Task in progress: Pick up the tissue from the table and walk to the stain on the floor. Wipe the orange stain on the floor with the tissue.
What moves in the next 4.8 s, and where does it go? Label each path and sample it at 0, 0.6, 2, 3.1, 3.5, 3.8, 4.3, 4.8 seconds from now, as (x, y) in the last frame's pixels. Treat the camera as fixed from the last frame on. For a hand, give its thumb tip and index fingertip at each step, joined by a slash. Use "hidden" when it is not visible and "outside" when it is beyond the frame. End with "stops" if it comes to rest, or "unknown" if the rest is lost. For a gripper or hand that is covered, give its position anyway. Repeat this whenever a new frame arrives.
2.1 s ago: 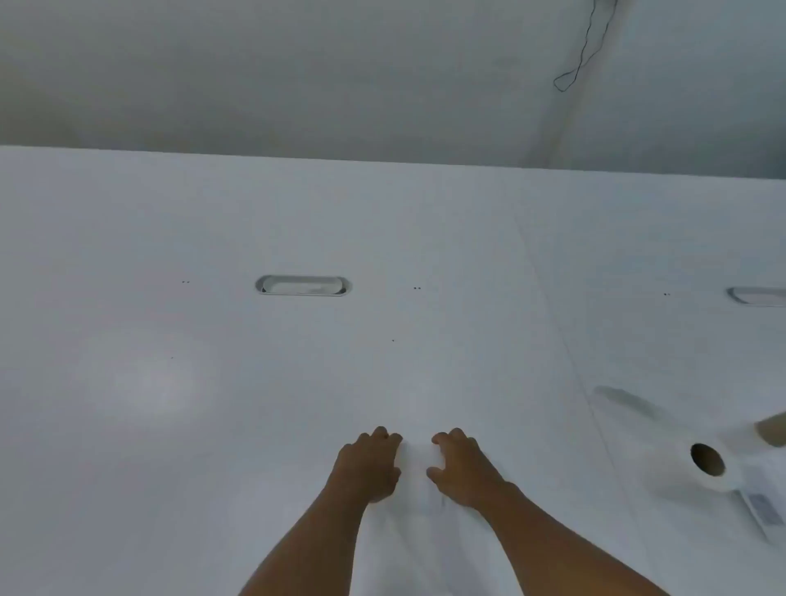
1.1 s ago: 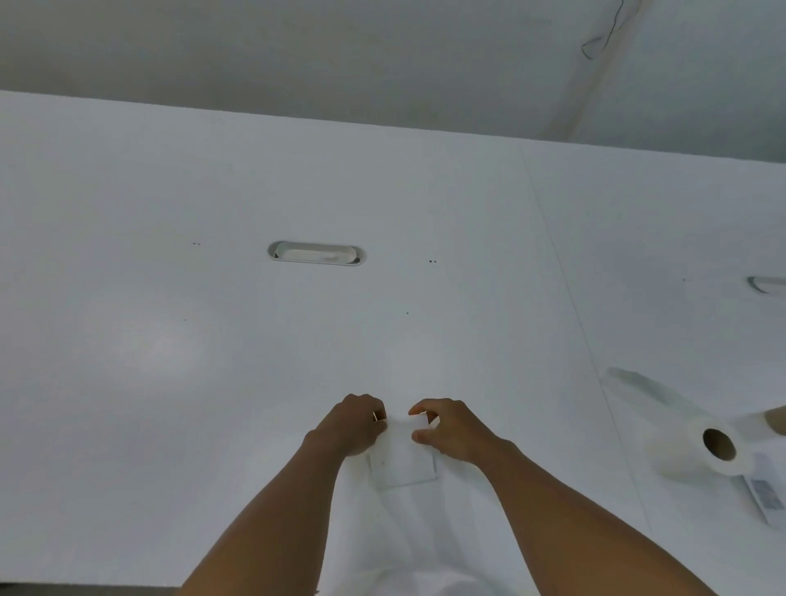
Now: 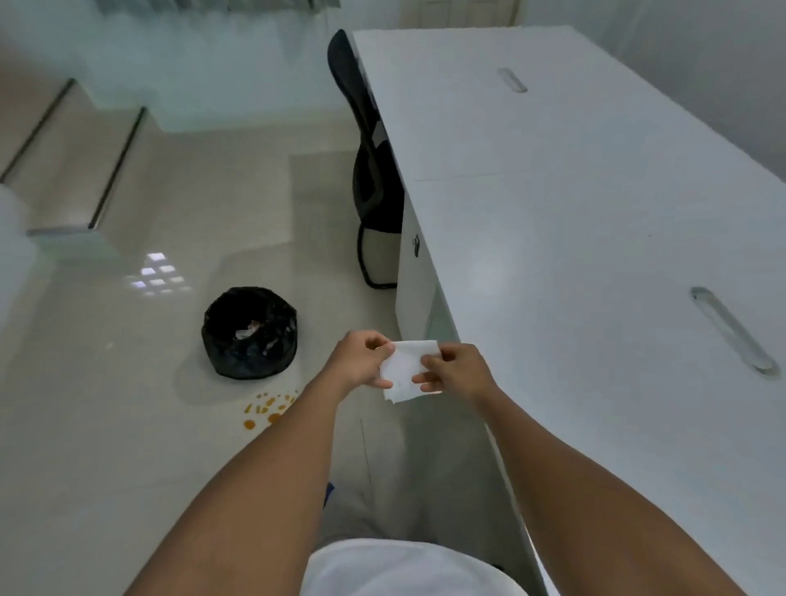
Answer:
folded white tissue: (409, 370) (219, 376) (266, 397) (301, 409) (295, 412) (299, 407) stops
left hand: (389, 348)/(393, 354) (193, 375)/(197, 375) (259, 397)/(255, 386) (288, 412)/(285, 399) (259, 430)/(240, 420) (260, 442)/(232, 427) stops
right hand: (427, 360)/(423, 359) (234, 366)/(235, 367) (271, 386)/(271, 378) (309, 402)/(307, 395) (297, 407)/(300, 395) (295, 421)/(298, 404) stops

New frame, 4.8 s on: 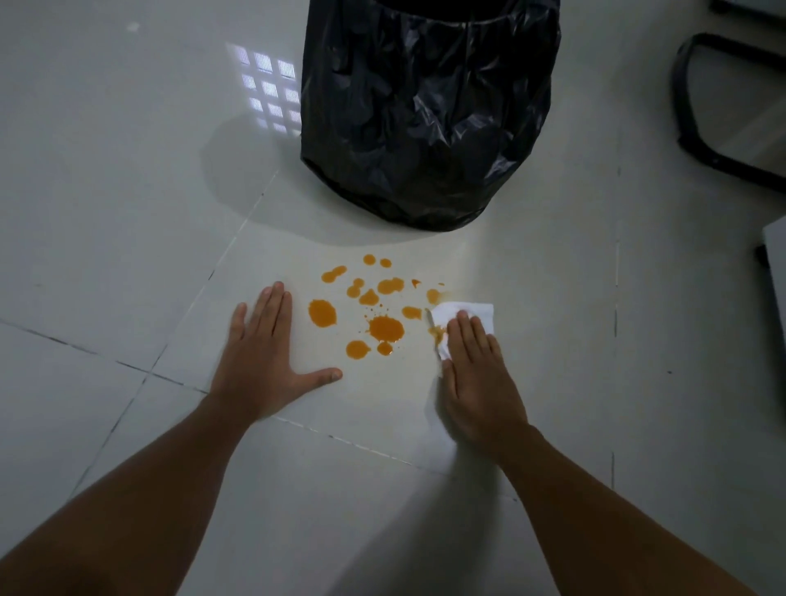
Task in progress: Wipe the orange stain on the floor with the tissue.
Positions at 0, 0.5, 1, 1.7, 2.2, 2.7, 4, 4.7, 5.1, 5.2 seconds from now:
folded white tissue: (459, 324) (463, 317) (451, 320) (465, 321) (468, 313) (467, 317) (437, 309) (436, 305) (425, 278) (424, 292)
right hand: (447, 360)/(454, 321) (443, 341)/(457, 306) (414, 355)/(446, 309) (426, 343)/(469, 306) (426, 328)/(470, 297) (422, 333)/(465, 298) (404, 351)/(429, 297) (409, 352)/(428, 293) (387, 325)/(416, 268) (394, 346)/(414, 282)

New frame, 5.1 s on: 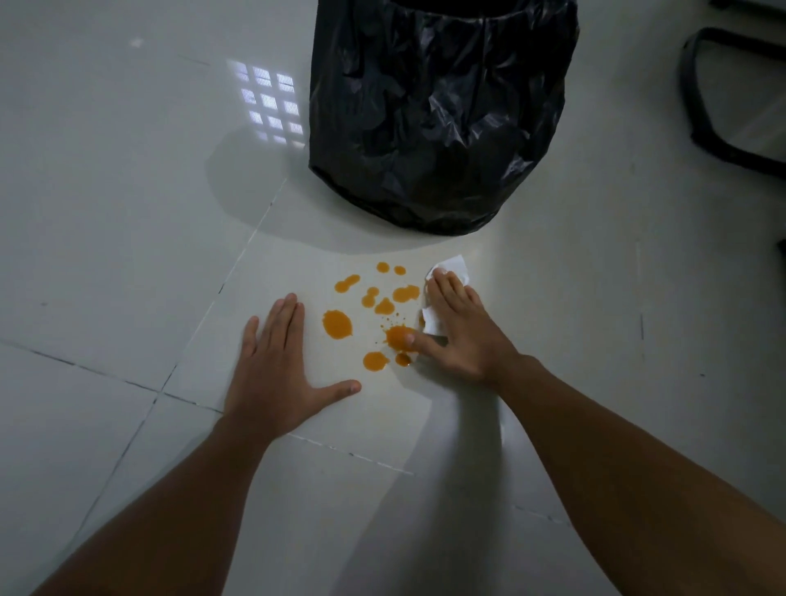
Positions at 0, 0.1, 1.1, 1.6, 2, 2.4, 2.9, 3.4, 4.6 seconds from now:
folded white tissue: (443, 285) (443, 300) (440, 296) (430, 322) (421, 332) (410, 337) (404, 343) (384, 335) (406, 339)
right hand: (406, 335)/(432, 275) (415, 357)/(432, 289) (399, 348)/(428, 282) (390, 379)/(421, 307) (381, 390)/(415, 317) (364, 384)/(406, 318) (408, 379)/(407, 332) (375, 360)/(390, 309) (422, 357)/(413, 337)

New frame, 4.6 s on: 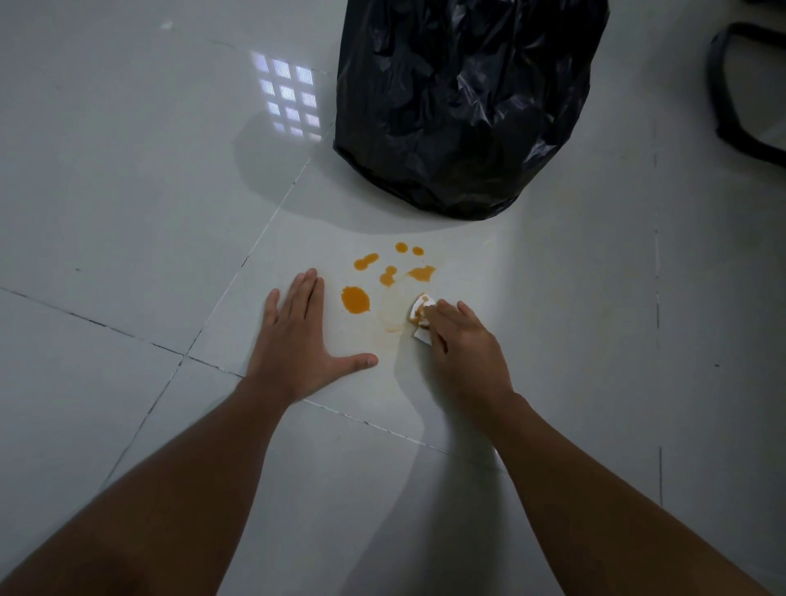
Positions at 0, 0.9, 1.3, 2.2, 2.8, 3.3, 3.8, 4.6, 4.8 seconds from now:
folded white tissue: (422, 316) (401, 311) (432, 277) (374, 259) (388, 265) (353, 264) (362, 295) (429, 306) (424, 301)
right hand: (438, 334)/(430, 315) (380, 357)/(407, 301) (406, 303)/(444, 264) (371, 280)/(374, 256) (373, 285)/(387, 239) (326, 307)/(329, 260) (341, 347)/(338, 308) (420, 331)/(435, 277) (408, 331)/(430, 278)

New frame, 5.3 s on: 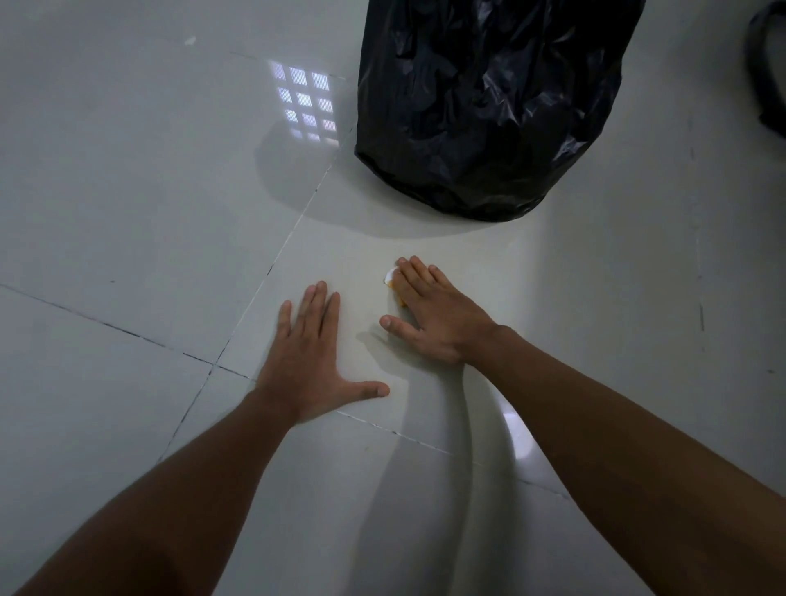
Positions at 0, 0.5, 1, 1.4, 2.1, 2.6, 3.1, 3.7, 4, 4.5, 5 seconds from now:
folded white tissue: (395, 284) (384, 353) (462, 352) (476, 330) (424, 333) (417, 335) (424, 317) (403, 345) (388, 356) (478, 355) (413, 351)
left hand: (386, 383)/(329, 292) (382, 390)/(328, 294) (383, 388)/(327, 292) (386, 383)/(328, 293) (385, 387)/(329, 293) (385, 385)/(329, 293) (386, 384)/(329, 294) (383, 393)/(329, 295) (378, 402)/(331, 295) stops
right hand: (384, 316)/(394, 267) (373, 385)/(365, 324) (453, 386)/(452, 322) (453, 350)/(481, 294) (441, 307)/(436, 272) (427, 328)/(419, 316) (431, 325)/(428, 309) (400, 381)/(392, 335) (383, 400)/(378, 343) (467, 396)/(472, 336) (404, 392)/(408, 331)

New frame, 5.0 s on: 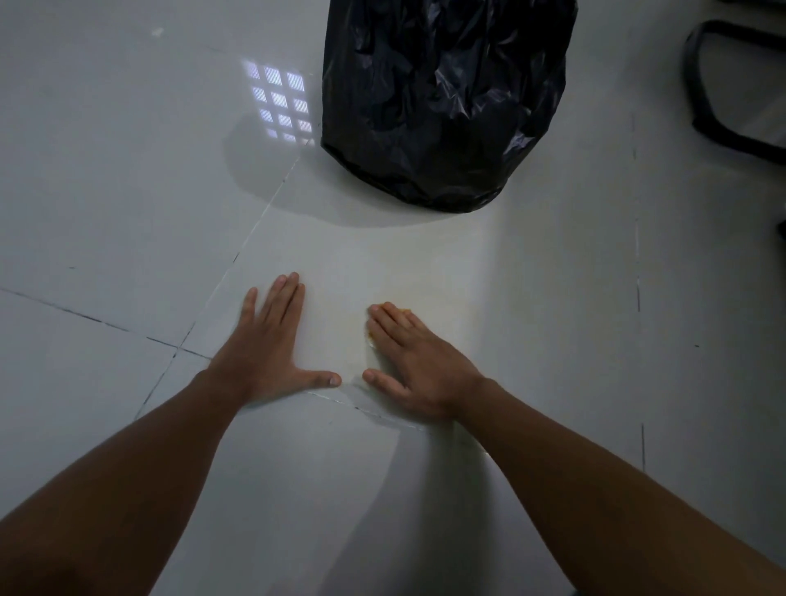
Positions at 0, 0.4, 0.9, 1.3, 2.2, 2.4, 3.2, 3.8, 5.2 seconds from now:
folded white tissue: (375, 332) (445, 306) (371, 270) (331, 309) (459, 330) (452, 295) (359, 287) (419, 311) (446, 314)
right hand: (366, 369)/(371, 314) (437, 329)/(444, 283) (360, 284)/(370, 249) (327, 341)/(327, 295) (447, 359)/(462, 318) (437, 315)/(458, 279) (358, 310)/(354, 274) (421, 323)/(417, 290) (442, 322)/(445, 300)

